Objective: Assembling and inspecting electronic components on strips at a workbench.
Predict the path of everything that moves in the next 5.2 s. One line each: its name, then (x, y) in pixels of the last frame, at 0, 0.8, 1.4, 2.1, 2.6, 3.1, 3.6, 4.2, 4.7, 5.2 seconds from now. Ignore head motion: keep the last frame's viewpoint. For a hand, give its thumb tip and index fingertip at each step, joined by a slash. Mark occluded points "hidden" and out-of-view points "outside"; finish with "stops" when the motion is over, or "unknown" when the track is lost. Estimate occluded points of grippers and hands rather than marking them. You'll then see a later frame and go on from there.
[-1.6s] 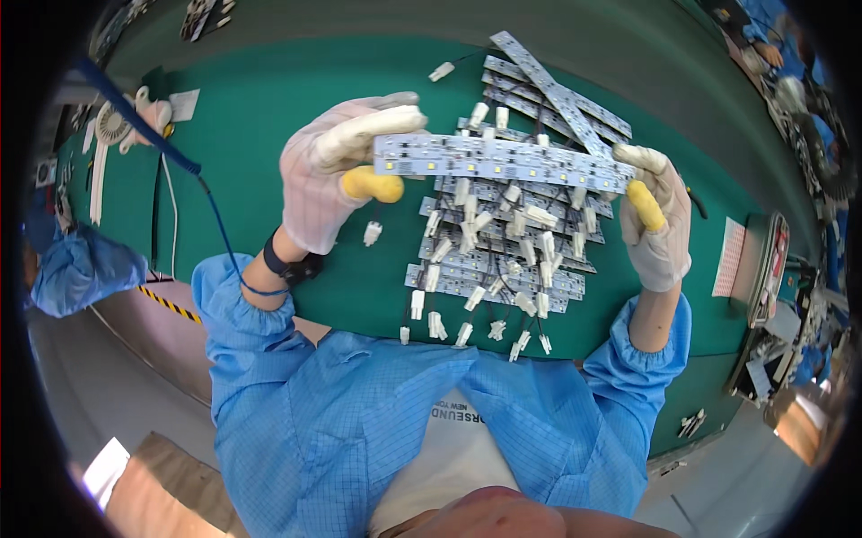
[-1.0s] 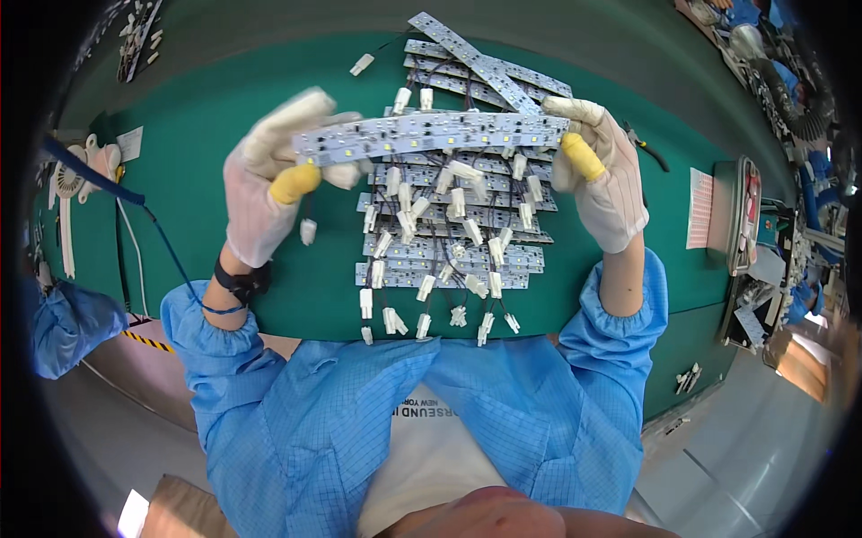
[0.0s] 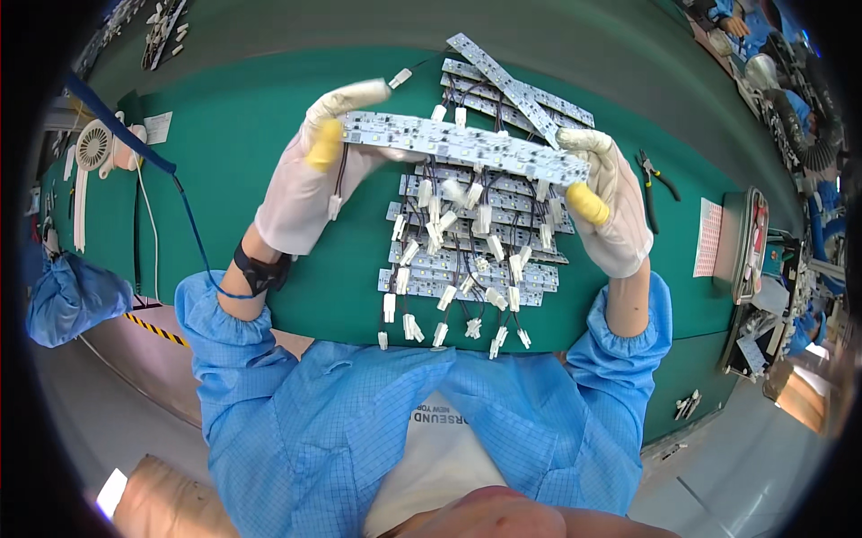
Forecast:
long white LED circuit strip with wired connectors: (466, 144) (287, 96) stops
long white LED circuit strip with wired connectors: (509, 85) (470, 175) (489, 157) (477, 162) (473, 156) (487, 152) (479, 144) (462, 140) (476, 144) (461, 131)
left hand: (326, 115)/(383, 99) (356, 186)/(389, 104) (381, 189)/(384, 125) (346, 162)/(354, 108) (347, 159)/(352, 106) (381, 187)/(377, 118) (371, 163)/(367, 106) (347, 151)/(357, 85) (354, 134)/(361, 119) (334, 114)/(381, 87)
right hand: (560, 194)/(555, 151) (586, 192)/(587, 170) (626, 176)/(596, 145) (617, 198)/(596, 154) (624, 182)/(595, 142) (609, 170)/(592, 140) (621, 173)/(590, 140) (613, 171)/(577, 138) (612, 172)/(578, 169) (576, 178)/(566, 151)

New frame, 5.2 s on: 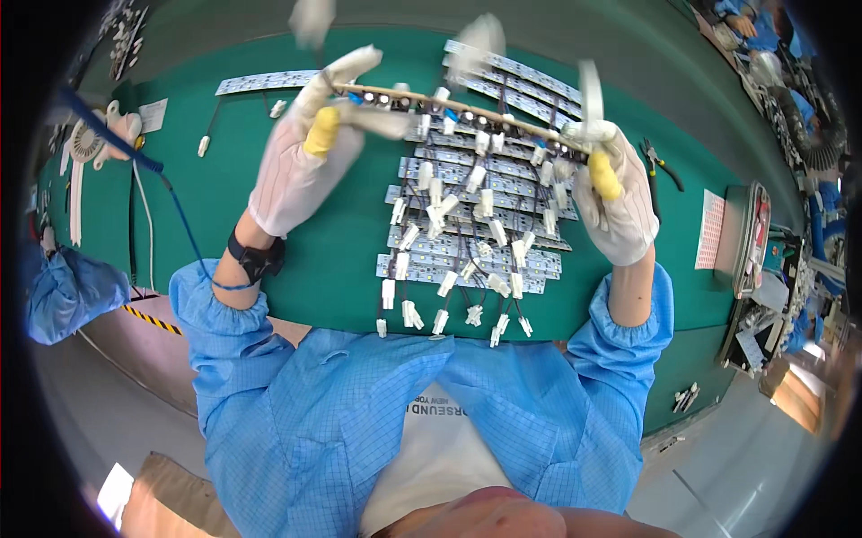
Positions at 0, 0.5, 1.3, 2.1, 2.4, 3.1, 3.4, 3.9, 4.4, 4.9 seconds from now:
long white LED circuit strip with wired connectors: (465, 114) (296, 56) stops
long white LED circuit strip with wired connectors: (523, 70) (523, 70) (495, 133) (476, 140) (476, 141) (474, 137) (476, 138) (481, 133) (472, 133) (476, 125)
left hand: (335, 93)/(384, 67) (224, 65)/(234, 51) (394, 170)/(392, 110) (345, 149)/(361, 92) (351, 153)/(366, 99) (342, 127)/(346, 73) (353, 131)/(363, 95) (349, 117)/(352, 76) (360, 144)/(364, 88) (361, 109)/(371, 68)
right hand: (582, 164)/(572, 136) (605, 112)/(607, 89) (630, 157)/(609, 111) (618, 161)/(596, 138) (618, 162)/(595, 141) (601, 170)/(586, 138) (619, 166)/(586, 146) (619, 184)/(591, 136) (613, 154)/(596, 126) (613, 185)/(592, 131)

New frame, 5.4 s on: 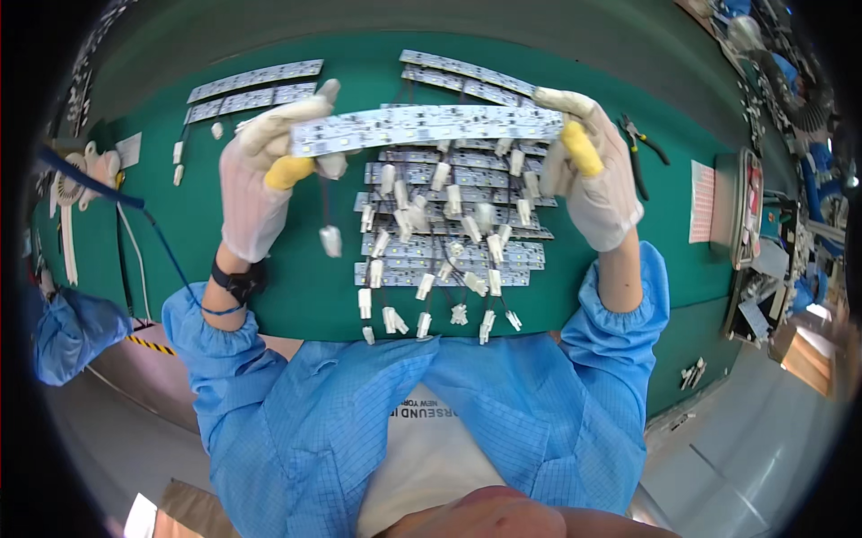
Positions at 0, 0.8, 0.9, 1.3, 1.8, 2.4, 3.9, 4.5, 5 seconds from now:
long white LED circuit strip with wired connectors: (428, 124) (434, 122) (412, 115) (260, 59) (238, 118) stops
long white LED circuit strip with wired connectors: (478, 73) (478, 73) (478, 73) (478, 73) (504, 79) (477, 122) (444, 129) (441, 135) (438, 137)
left hand: (314, 152)/(322, 106) (300, 128)/(319, 101) (277, 117)/(332, 78) (199, 77)/(204, 60) (311, 85)/(300, 39) (305, 131)/(255, 38) (310, 143)/(315, 85) (300, 156)/(312, 91) (295, 144)/(319, 101)
right hand: (579, 127)/(544, 102) (557, 173)/(541, 128) (547, 147)/(538, 110) (579, 107)/(591, 70) (588, 119)/(603, 86) (604, 154)/(611, 110) (594, 151)/(565, 111) (586, 153)/(567, 116) (601, 148)/(565, 115)

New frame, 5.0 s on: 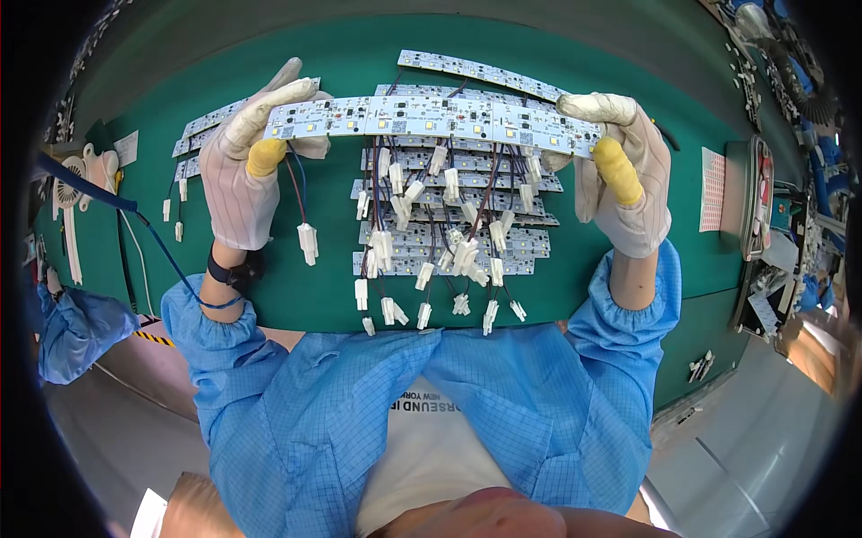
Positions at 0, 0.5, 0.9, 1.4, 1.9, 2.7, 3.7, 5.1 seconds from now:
long white LED circuit strip with wired connectors: (435, 117) (423, 162) (420, 161) (422, 160) (403, 186) hidden hidden hidden
short white LED board segment: hidden hidden hidden hidden hidden (295, 144) (273, 147) (418, 171)
short white LED board segment: hidden hidden hidden hidden hidden (591, 80) (780, 182) hidden
left hand: (282, 130)/(310, 85) (270, 183)/(273, 115) (272, 175)/(279, 117) (265, 171)/(283, 116) (338, 164)/(344, 131) (296, 147)/(321, 145) (258, 134)/(309, 126) (423, 210)/(417, 152)
right hand: (610, 126)/(570, 92) (609, 174)/(588, 114) (617, 179)/(593, 115) (617, 177)/(585, 116) (495, 204)/(489, 164) (589, 87)/(612, 68) (778, 180)/(783, 174) (447, 176)/(421, 130)

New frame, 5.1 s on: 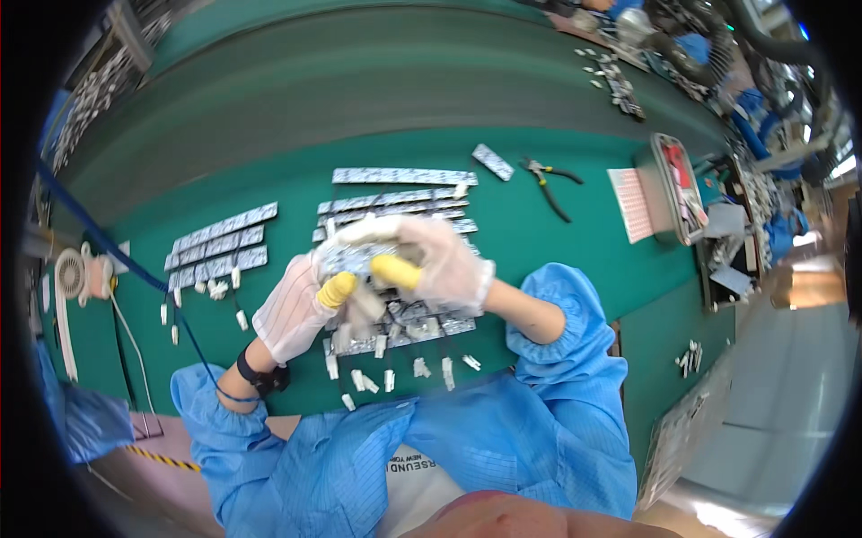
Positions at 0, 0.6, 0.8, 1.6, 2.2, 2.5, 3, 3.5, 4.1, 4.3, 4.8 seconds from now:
short white LED board segment: (356, 261) (378, 259) (379, 264) (373, 263) (309, 199) (203, 216) stops
short white LED board segment: (493, 161) (493, 161) (493, 161) (493, 161) (498, 151) (500, 146) (384, 258) (375, 252) (372, 255) (375, 253) (299, 183)
left hand: (358, 282)/(354, 248) (354, 293)/(345, 235) (354, 300)/(349, 245) (349, 290)/(341, 245) (269, 222)/(278, 183) (171, 213)/(179, 187) (372, 290)/(364, 238) (356, 286)/(351, 236) (352, 290)/(339, 234) (353, 280)/(346, 244) (274, 205)/(272, 182)
right hand: (373, 258)/(348, 229) (398, 262)/(385, 217) (400, 271)/(386, 227) (401, 273)/(382, 231) (433, 228)/(431, 161) (522, 160)/(513, 137) (403, 282)/(401, 225) (413, 260)/(394, 219) (410, 268)/(394, 223) (405, 257)/(395, 222) (411, 232)/(409, 153)

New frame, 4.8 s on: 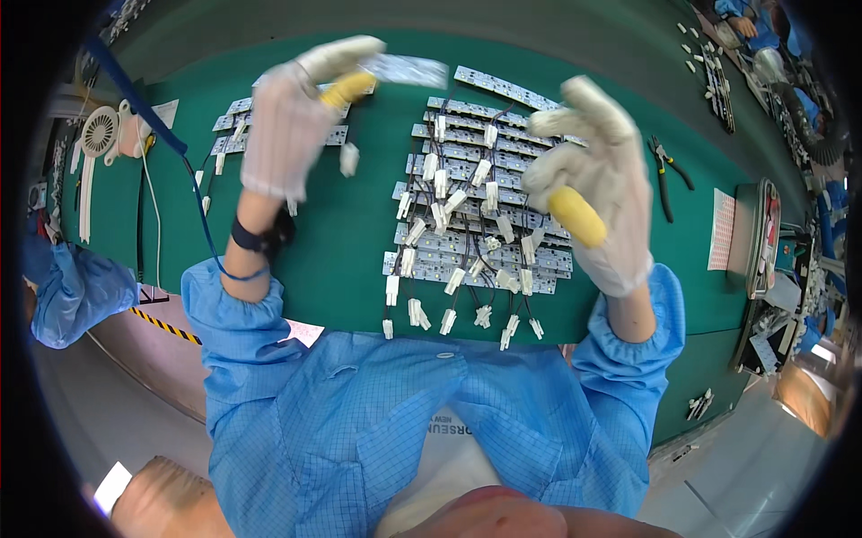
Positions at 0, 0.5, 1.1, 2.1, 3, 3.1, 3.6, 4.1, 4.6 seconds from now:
long white LED circuit strip with wired connectors: (525, 97) (525, 97) (525, 97) (532, 86) (511, 143) (510, 144) (512, 146) (517, 147) (502, 141)
short white LED board segment: (404, 70) (330, 71) stops
left hand: (366, 86)/(370, 60) (312, 65)/(315, 36) (321, 90)/(314, 63) (404, 133)/(390, 63) (420, 189)/(417, 114) (417, 193)/(412, 116) (393, 179)/(390, 106) (384, 133)/(383, 90) (380, 159)/(383, 99)

